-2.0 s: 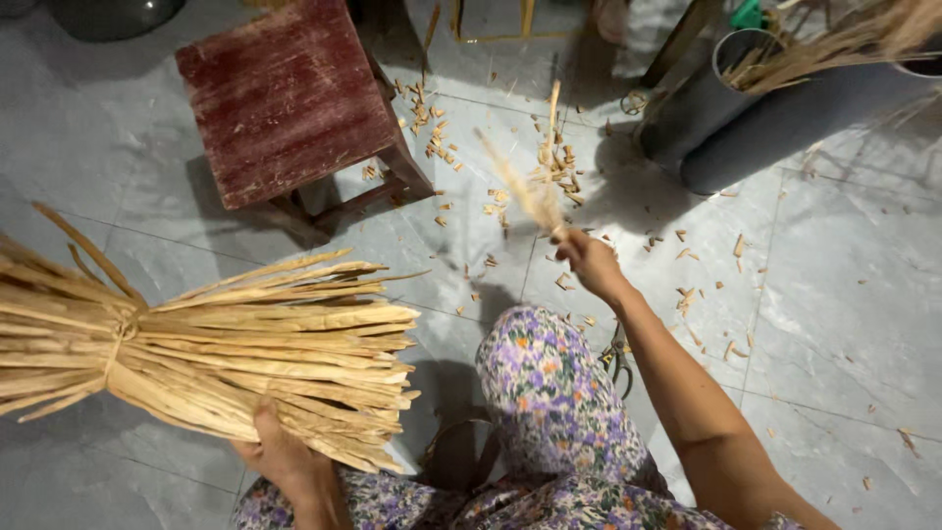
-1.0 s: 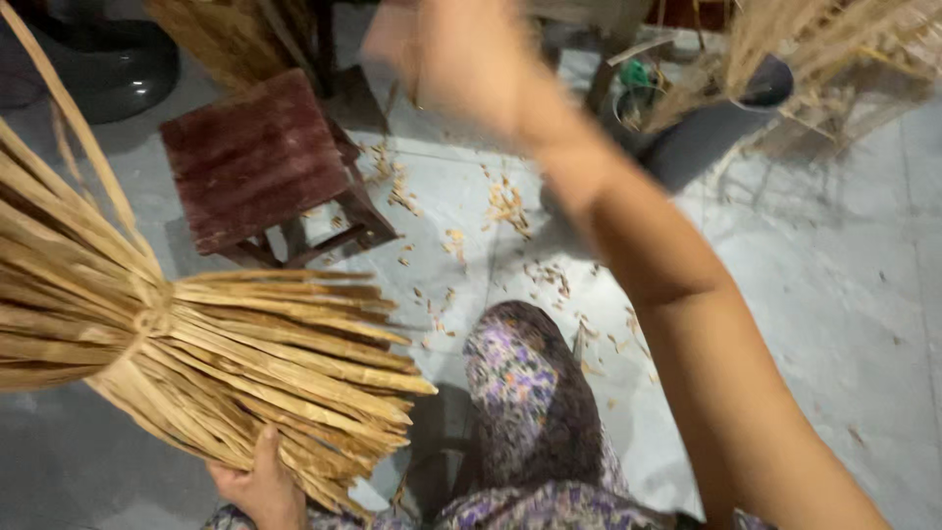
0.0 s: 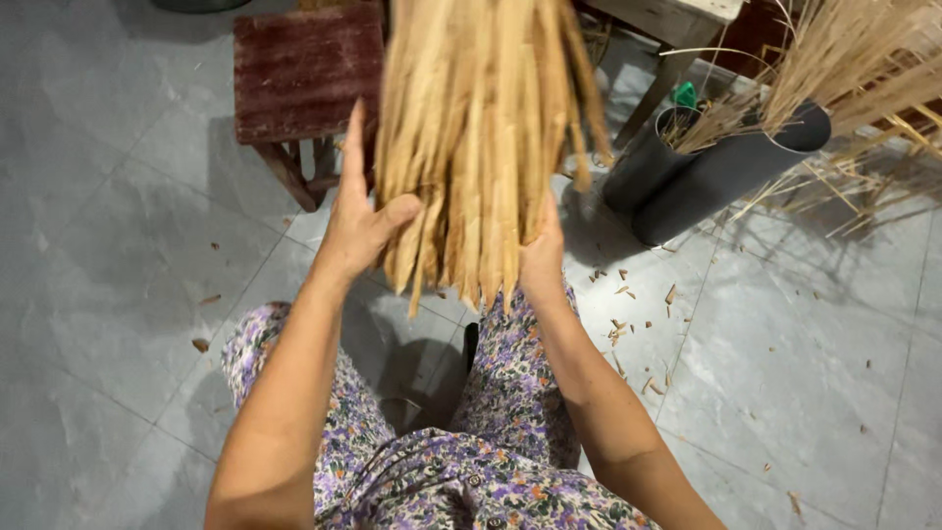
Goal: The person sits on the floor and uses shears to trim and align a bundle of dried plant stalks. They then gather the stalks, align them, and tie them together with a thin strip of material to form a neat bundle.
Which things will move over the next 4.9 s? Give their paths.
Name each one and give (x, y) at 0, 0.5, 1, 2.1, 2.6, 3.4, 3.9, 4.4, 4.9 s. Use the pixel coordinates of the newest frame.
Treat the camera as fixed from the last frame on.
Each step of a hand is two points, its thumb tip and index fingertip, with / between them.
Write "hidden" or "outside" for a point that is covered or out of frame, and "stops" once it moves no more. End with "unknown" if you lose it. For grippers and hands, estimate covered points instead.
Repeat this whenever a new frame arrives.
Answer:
large tied bundle of dried stalks: (474, 125) (493, 100) (403, 49) hidden hidden hidden hidden hidden hidden
metal shears: (548, 342) (548, 342) (548, 342) (548, 342) (548, 342) (548, 342) (551, 372) (535, 331) (523, 162)
left hand: (425, 211)/(359, 111) (477, 248)/(417, 154) (392, 196)/(348, 141) (337, 188)/(281, 139) (347, 218)/(312, 175) (387, 248)/(391, 211) (400, 264)/(406, 234) (413, 271)/(421, 240) (387, 233)/(393, 204)
right hand: (489, 222)/(525, 179) (492, 210)/(528, 169) (503, 188)/(576, 89) unknown

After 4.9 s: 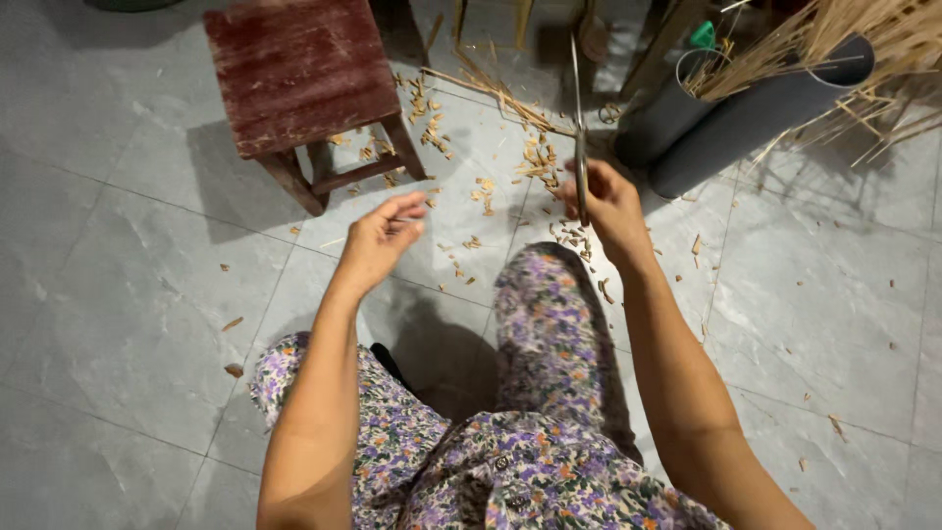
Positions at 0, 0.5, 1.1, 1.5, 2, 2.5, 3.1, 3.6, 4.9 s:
metal shears: (580, 140) (461, 87) (491, 50) outside outside outside outside outside (365, 10)
dark red wooden stool: (302, 71) (302, 71) (302, 71) (302, 71) (302, 71) (302, 71) (302, 71) (302, 71) (273, 63)
left hand: (420, 228)/(420, 196) (344, 179)/(342, 166) (355, 229)/(357, 222) (322, 346)/(310, 348) (403, 318)/(395, 323) (417, 319)/(412, 330) (394, 257)/(395, 272) (353, 265)/(351, 280) (232, 105)/(236, 115)
right hand: (569, 187)/(566, 169) (456, 116)/(466, 130) (491, 90)/(502, 95) (498, 32)/(506, 32) outside outside outside outside (381, 44)/(386, 39)

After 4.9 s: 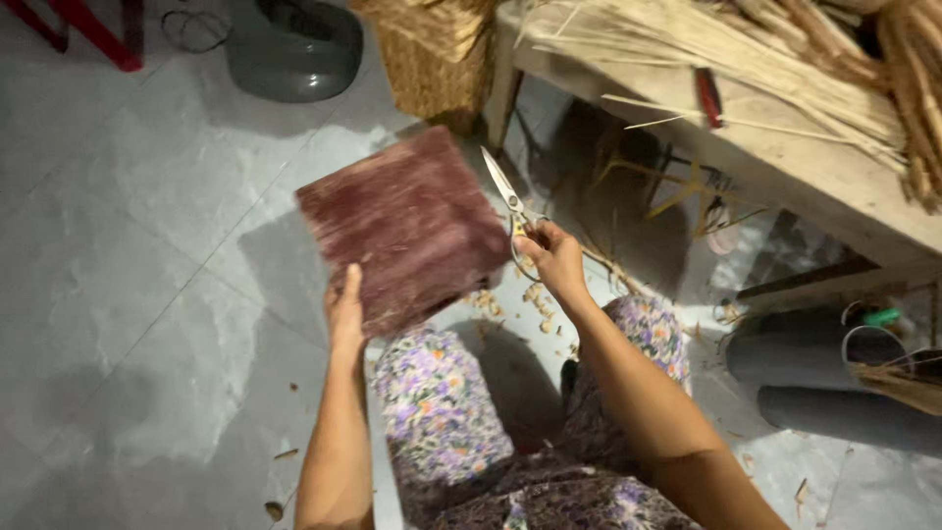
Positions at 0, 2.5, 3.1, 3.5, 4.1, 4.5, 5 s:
metal shears: (517, 213) (785, 103) (785, 103) (785, 103) (789, 121) (791, 125) (881, 202)
dark red wooden stool: (405, 228) (390, 212) stops
woven straw basket: (427, 22) outside outside outside stops
left hand: (353, 263)/(351, 259) outside outside (466, 31)/(423, 4) (534, 228)/(535, 209) (529, 214)/(528, 205) (532, 213)/(530, 203)

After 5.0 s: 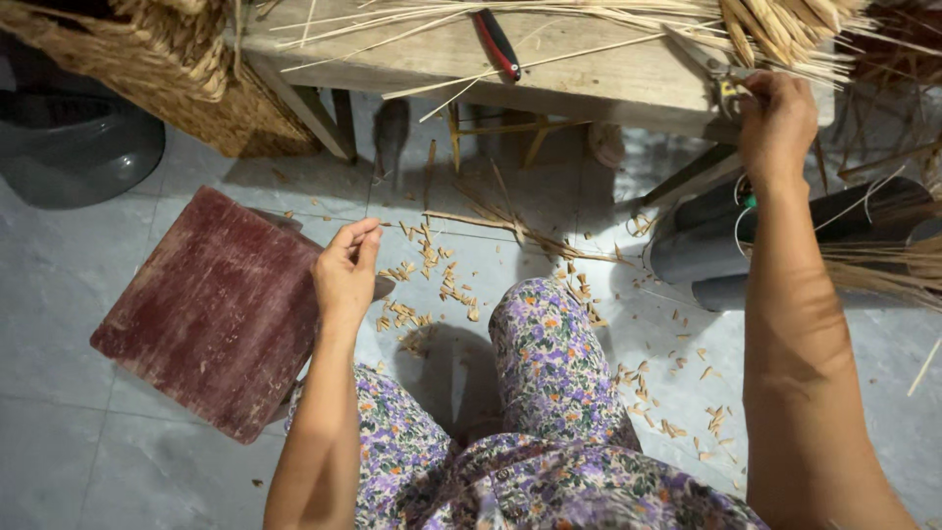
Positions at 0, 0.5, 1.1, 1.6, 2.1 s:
metal shears: (718, 74) (704, 56) stops
knife with red and black handle: (497, 44) (497, 44) (504, 33) (506, 162) (487, 181)
left hand: (378, 234)/(373, 222) (383, 214)/(381, 203) (365, 225)/(363, 214) (404, 224)/(408, 205) (499, 170)/(510, 169)
right hand: (749, 102)/(752, 85) (530, 54)/(531, 37) (513, 25)/(513, 6) (504, 213)/(500, 170) (485, 214)/(476, 210)

